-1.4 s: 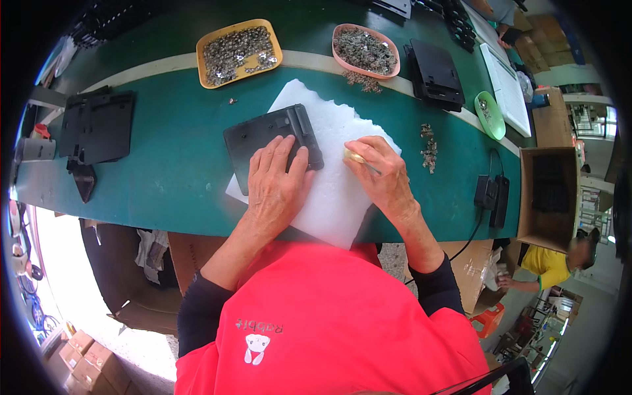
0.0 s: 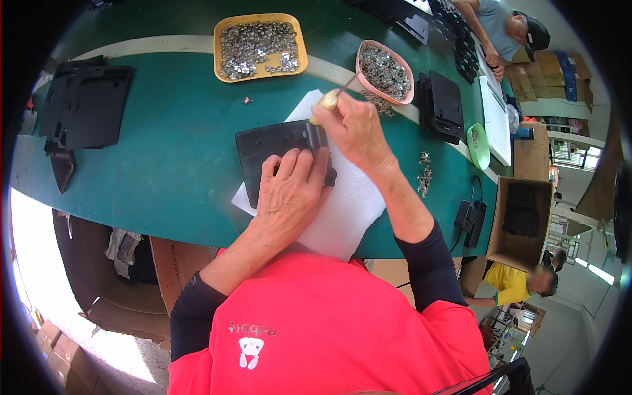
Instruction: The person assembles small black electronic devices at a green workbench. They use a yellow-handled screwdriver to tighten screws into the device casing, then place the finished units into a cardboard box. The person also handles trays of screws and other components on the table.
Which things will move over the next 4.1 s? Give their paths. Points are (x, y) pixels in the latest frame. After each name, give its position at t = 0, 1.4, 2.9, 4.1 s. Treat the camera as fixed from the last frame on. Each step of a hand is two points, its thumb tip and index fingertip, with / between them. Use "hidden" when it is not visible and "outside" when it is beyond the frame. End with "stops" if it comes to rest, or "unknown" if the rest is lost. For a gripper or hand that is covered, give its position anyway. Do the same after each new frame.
black plastic device casing: (276, 156) (469, 121) (460, 113) (453, 109)
black plastic device casing: (95, 107) (95, 107) (93, 112) (301, 169)
yellow-handled screwdriver: (331, 100) (496, 150) (488, 99) (479, 84)
left hand: (321, 187)/(323, 153) (309, 153)/(316, 131) (72, 102)/(69, 94) (275, 153)/(269, 131)
right hand: (316, 109)/(328, 111) (481, 133)/(480, 126) (489, 106)/(475, 90) (471, 88)/(471, 86)

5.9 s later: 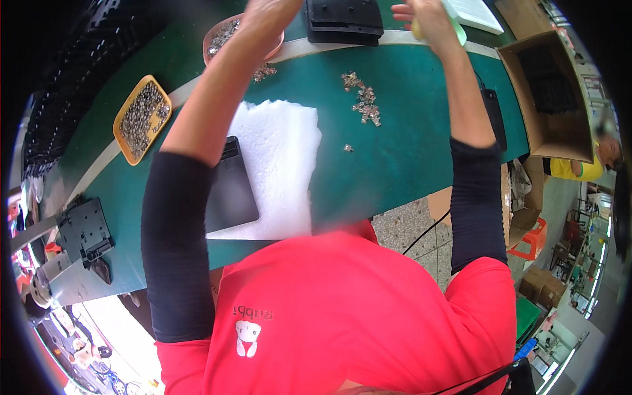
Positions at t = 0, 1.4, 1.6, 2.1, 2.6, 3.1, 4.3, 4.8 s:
black plastic device casing: (229, 188) (243, 187) (249, 179) (253, 177) (258, 179) (262, 181) (265, 180) (272, 176)
yellow-handled screwdriver: (416, 29) (343, 66) (336, 73) (345, 70) (286, 111) (275, 140) (270, 111) (276, 116)
left hand: outside (202, 176)/(199, 164) (202, 173)/(198, 163) (207, 171)/(201, 163) (212, 175)/(204, 172) stops
right hand: outside/(399, 1) (342, 75)/(336, 68) (336, 79)/(328, 72) (332, 75)/(332, 71) (260, 133)/(262, 126) (251, 138)/(251, 132) (249, 130)/(259, 130) (261, 126)/(267, 123)

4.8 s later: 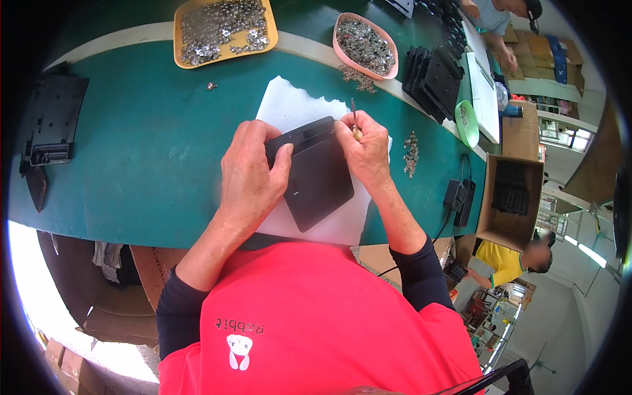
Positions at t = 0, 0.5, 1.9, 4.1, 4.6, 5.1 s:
yellow-handled screwdriver: (357, 128) (351, 121) (321, 141) (322, 138) (315, 137) (313, 138)
left hand: (286, 145)/(274, 139) (284, 146)/(274, 138) (295, 144)/(294, 129) (298, 149)/(302, 134) stops
right hand: (339, 127)/(341, 128) (337, 126)/(343, 130) (337, 163)/(327, 137) (347, 157)/(334, 137) (343, 164)/(324, 134) (340, 167)/(321, 136)

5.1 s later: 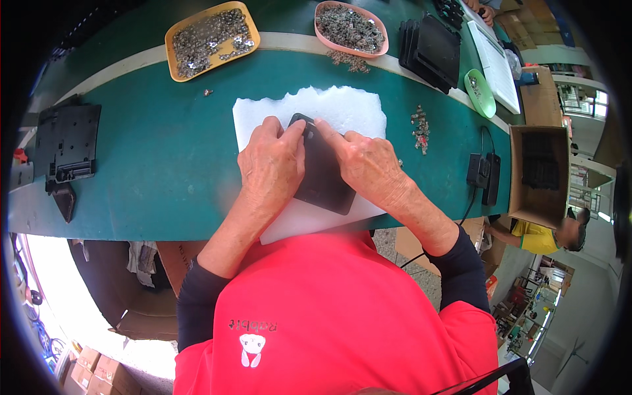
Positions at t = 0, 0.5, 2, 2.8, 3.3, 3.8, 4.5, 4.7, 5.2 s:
right hand: (345, 149)/(321, 121) (341, 148)/(321, 120) (342, 148)/(329, 123) (344, 140)/(321, 116) (336, 139)/(327, 122) (341, 129)/(326, 121) (328, 132)/(329, 134) (337, 128)/(331, 126) (343, 134)/(336, 124)

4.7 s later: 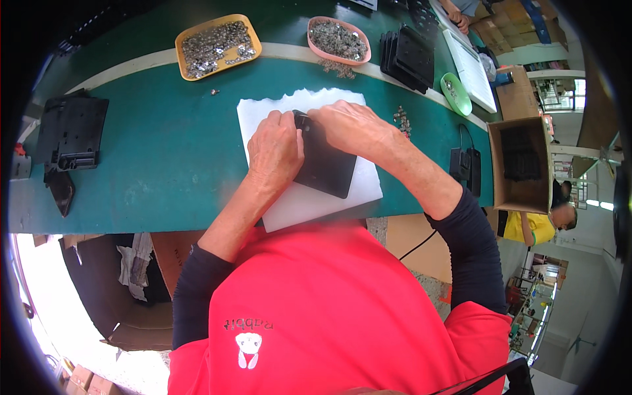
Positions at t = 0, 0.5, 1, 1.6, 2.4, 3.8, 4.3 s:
black plastic device casing: (321, 161) (318, 160) (318, 162) (302, 161) stops
yellow-handled screwdriver: (306, 117) (309, 118) (308, 118) (329, 134) (350, 90) (305, 57) (317, 64)
left hand: (297, 133)/(289, 125) (296, 134)/(288, 124) (295, 133)/(289, 117) (302, 125)/(312, 113) (231, 54)/(235, 50) (240, 123)/(238, 126) (240, 140)/(239, 142)
right hand: (328, 126)/(322, 125) (334, 131)/(327, 124) (327, 127)/(326, 128) (331, 142)/(338, 153) (341, 84)/(340, 84) (306, 78)/(307, 77) (315, 87)/(314, 86)

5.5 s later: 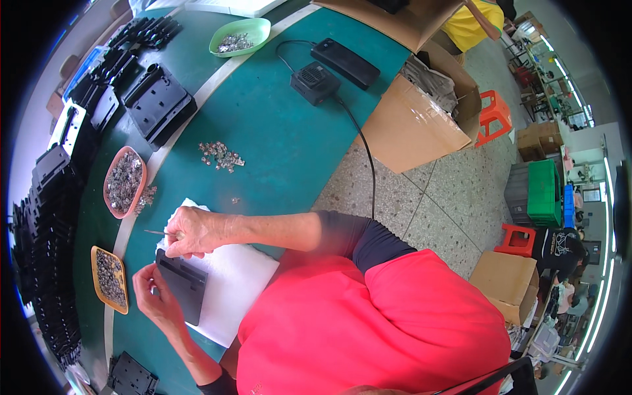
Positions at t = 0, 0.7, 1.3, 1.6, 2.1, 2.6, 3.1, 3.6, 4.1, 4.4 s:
yellow-handled screwdriver: (168, 234) (178, 243) (174, 227) (178, 234) (187, 254) (189, 251) (190, 237) (185, 251) (177, 251) (174, 253)
left hand: (154, 267)/(155, 265) (169, 269)/(171, 265) (176, 279)/(175, 276) (173, 276)/(171, 272) (172, 274)/(170, 271) (173, 273)/(171, 270) (165, 274)/(166, 266) (163, 273)/(161, 265) (162, 264)/(164, 261) (163, 263)/(160, 261)
right hand: (173, 256)/(183, 253) (174, 259)/(176, 261) (172, 246)/(179, 244) (177, 251)/(182, 245) (190, 256)/(188, 252) (193, 252)/(185, 250) (191, 257)/(185, 241) (187, 261)/(184, 247) stops

